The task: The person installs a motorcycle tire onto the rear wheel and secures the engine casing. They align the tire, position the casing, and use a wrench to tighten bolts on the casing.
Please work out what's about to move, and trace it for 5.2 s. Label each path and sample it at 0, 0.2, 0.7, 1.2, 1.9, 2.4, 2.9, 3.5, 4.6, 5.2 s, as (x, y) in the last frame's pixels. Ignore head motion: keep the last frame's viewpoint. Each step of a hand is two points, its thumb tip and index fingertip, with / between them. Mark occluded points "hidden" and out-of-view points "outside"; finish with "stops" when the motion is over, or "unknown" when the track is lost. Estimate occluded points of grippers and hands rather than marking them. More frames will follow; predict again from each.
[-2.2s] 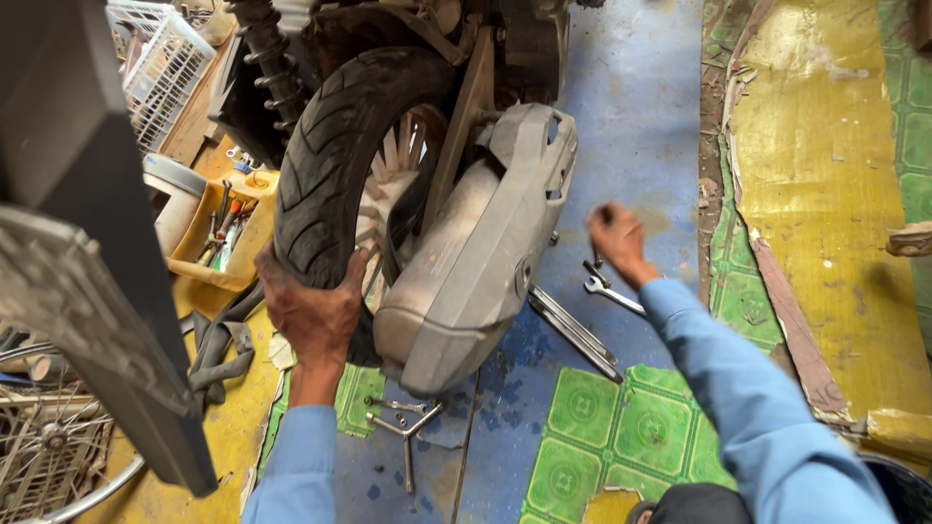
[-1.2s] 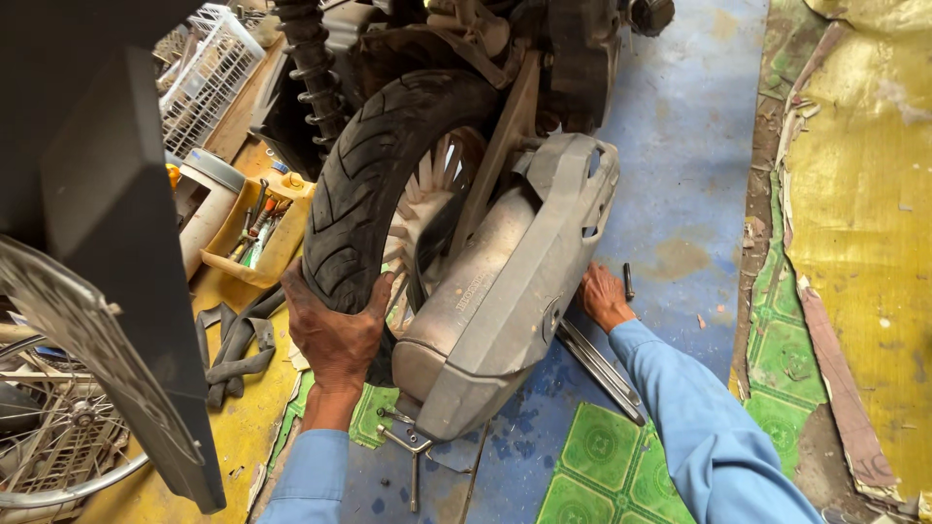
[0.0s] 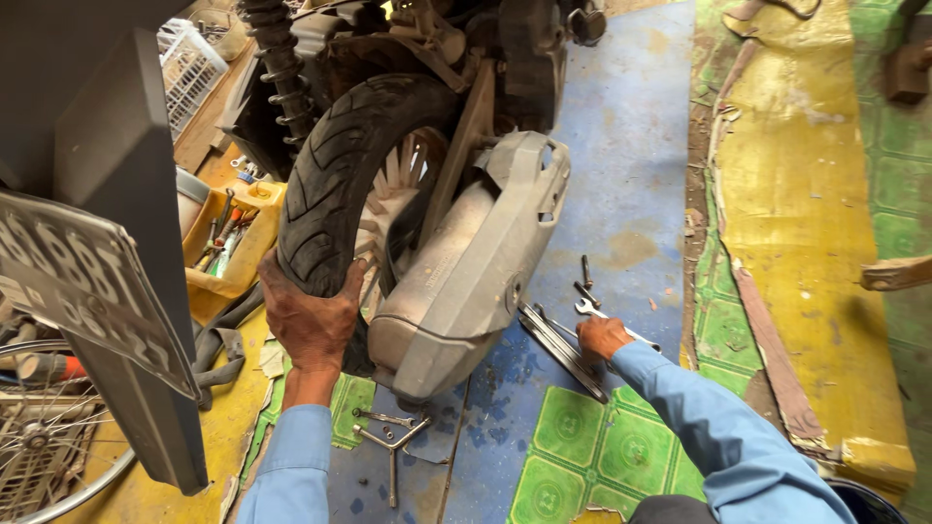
dark offset ring wrench: (562, 329) (581, 348) (587, 346) (586, 346) (584, 349) (593, 352) stops
left hand: (364, 264)/(281, 246) (366, 261)/(279, 245) (365, 261)/(277, 246) (356, 263)/(256, 246) (332, 311)/(363, 283) (328, 315)/(365, 290) (358, 303)/(380, 292) (362, 302)/(380, 294) (370, 303)/(383, 292) (382, 297)/(388, 287)
right hand: (587, 350)/(581, 335) (606, 360)/(599, 353) (593, 354)/(596, 344) (589, 346)/(593, 334) (586, 344)/(584, 344) (449, 272)/(452, 243) (451, 307)/(461, 273) (460, 300)/(431, 295) (475, 286)/(492, 260) (579, 348)/(587, 335)

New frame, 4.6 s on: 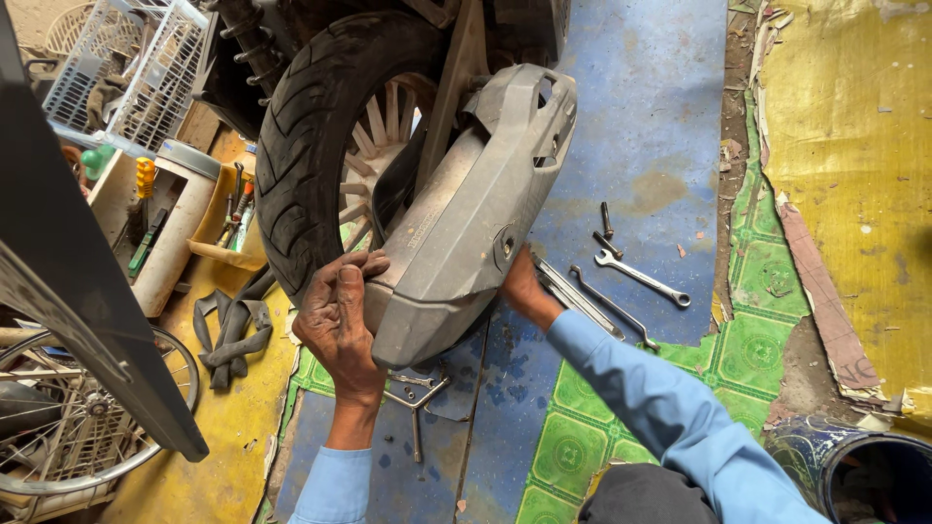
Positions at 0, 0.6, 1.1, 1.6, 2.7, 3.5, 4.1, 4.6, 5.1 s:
silver combination wrench: (642, 278) (642, 278) (642, 278) (642, 278) (642, 278) (642, 278) (642, 278) (633, 283) (623, 270)
dark offset ring wrench: (612, 306) (612, 306) (606, 292) (608, 296) (626, 286) (617, 285) (616, 317) (609, 305) (609, 305)
left hand: (350, 268)/(367, 256) (363, 261)/(372, 250) (371, 255)/(377, 246) (450, 186)/(419, 167) (523, 106)/(475, 85) (473, 175)/(451, 165) (523, 212)/(485, 174) (523, 212)/(486, 169) (526, 207)/(481, 161)
right hand: (483, 242)/(500, 213) (599, 299)/(608, 285) (613, 293)/(614, 281) (609, 300)/(614, 283) (614, 293)/(622, 293) (612, 284)/(617, 280) (593, 306)/(602, 305) (637, 286)/(649, 275) (654, 273)/(652, 269)

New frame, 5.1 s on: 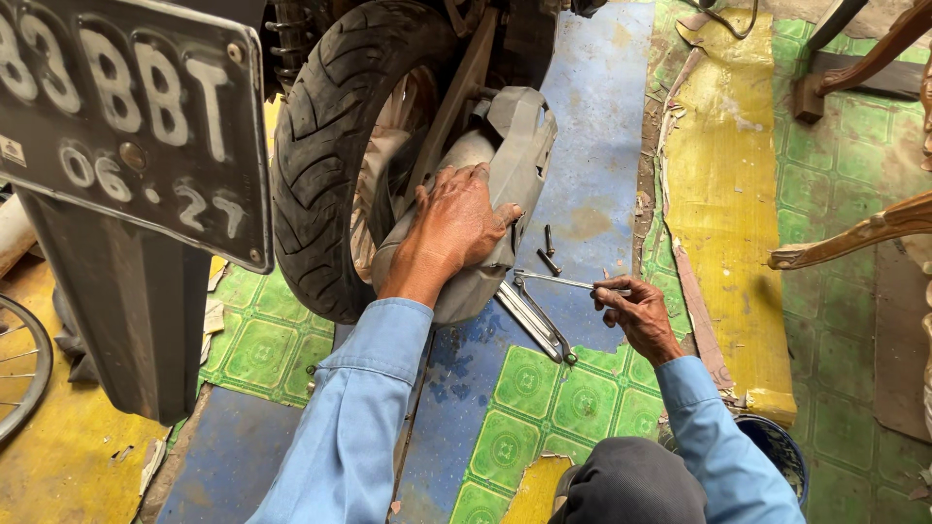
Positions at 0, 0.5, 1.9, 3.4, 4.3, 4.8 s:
silver combination wrench: (571, 282) (571, 278) (563, 318) (510, 348) (273, 395) (186, 388)
left hand: (519, 210)/(478, 164) (517, 212)/(475, 165) (333, 385)/(338, 354) (293, 407)/(293, 366) (271, 375)/(284, 387) (178, 374)/(197, 386)
right hand: (598, 286)/(594, 284) (601, 285)/(601, 276) (527, 322)/(543, 303) (509, 361)/(523, 360) (254, 431)/(276, 421) (318, 464)/(333, 446)

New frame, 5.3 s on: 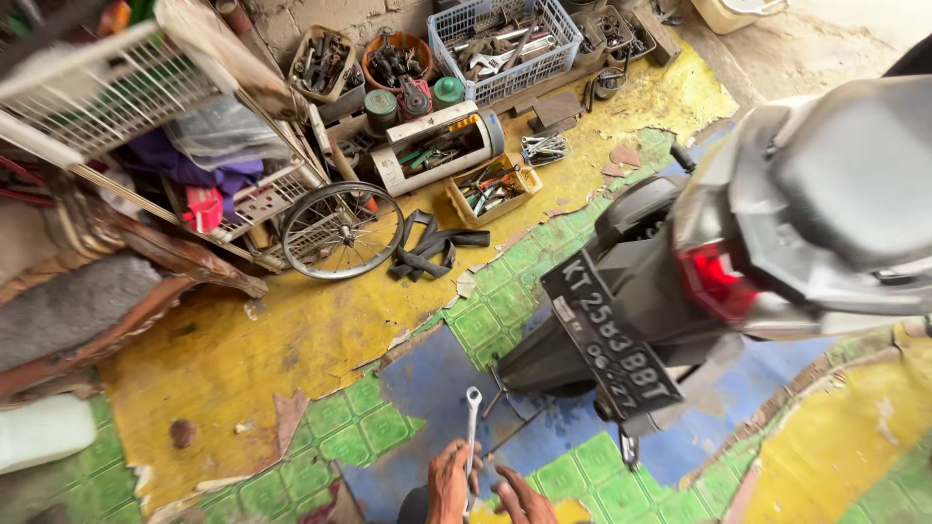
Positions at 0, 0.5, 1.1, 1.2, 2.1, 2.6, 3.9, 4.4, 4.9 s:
silver combination wrench: (470, 444) (447, 360) (455, 237) (460, 228) (546, 156) (549, 159) hidden hidden hidden
long silver double-ring wrench: hidden hidden hidden hidden hidden hidden (538, 160) (542, 146) (494, 160)
left hand: (468, 439)/(481, 443) (445, 374)/(442, 388) (397, 262)/(395, 265) (406, 258)/(403, 259) (448, 212)/(444, 218) (413, 245)/(411, 249) unknown
right hand: (494, 477)/(491, 455) (436, 348)/(429, 356) (452, 227)/(450, 225) (459, 219)/(458, 218) (544, 149)/(540, 150) (543, 159)/(549, 161) (520, 157)/(527, 164) (538, 144)/(533, 153) (488, 169)/(487, 175)

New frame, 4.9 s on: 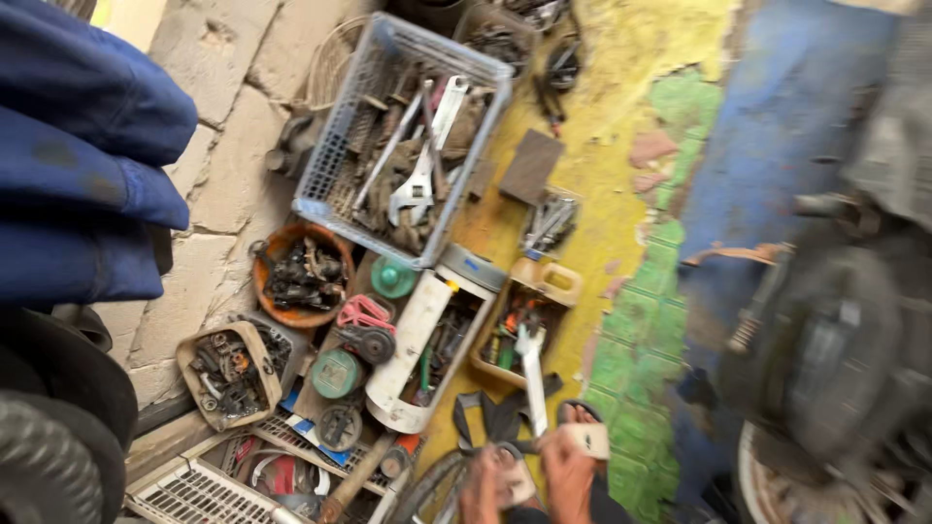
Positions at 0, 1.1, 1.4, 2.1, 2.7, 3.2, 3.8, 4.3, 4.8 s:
long silver double-ring wrench: (534, 386) outside outside outside outside outside outside outside outside
left hand: (488, 436)/(496, 427) outside outside outside outside outside outside outside outside
right hand: (542, 420)/(543, 418) outside outside outside outside outside outside outside outside

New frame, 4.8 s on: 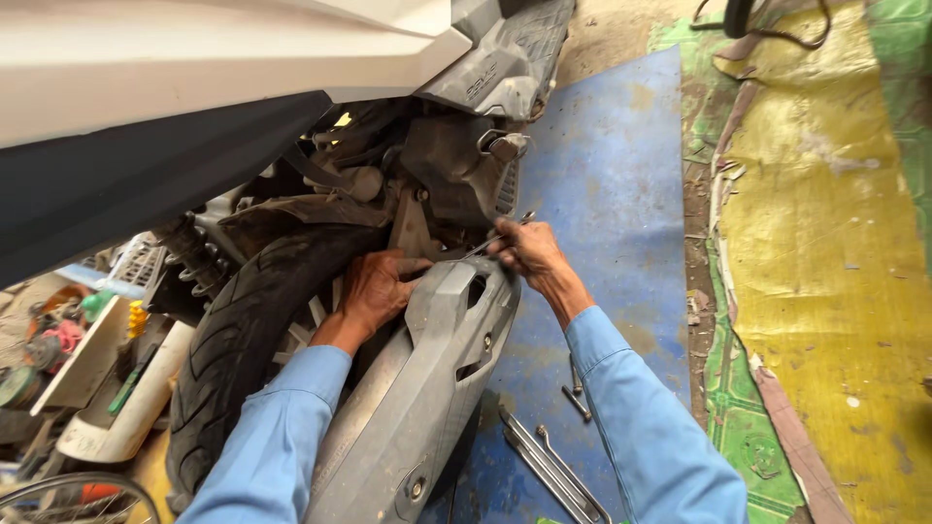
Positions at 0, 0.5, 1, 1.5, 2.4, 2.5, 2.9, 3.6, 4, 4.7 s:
left hand: (434, 284)/(425, 264) (445, 284)/(438, 266) (446, 285)/(443, 267) (438, 283)/(439, 263) (443, 284)/(440, 267) (440, 282)/(440, 268) (443, 280)/(440, 268) (416, 270)/(431, 276) (434, 269)/(446, 262) (440, 276)/(447, 262)

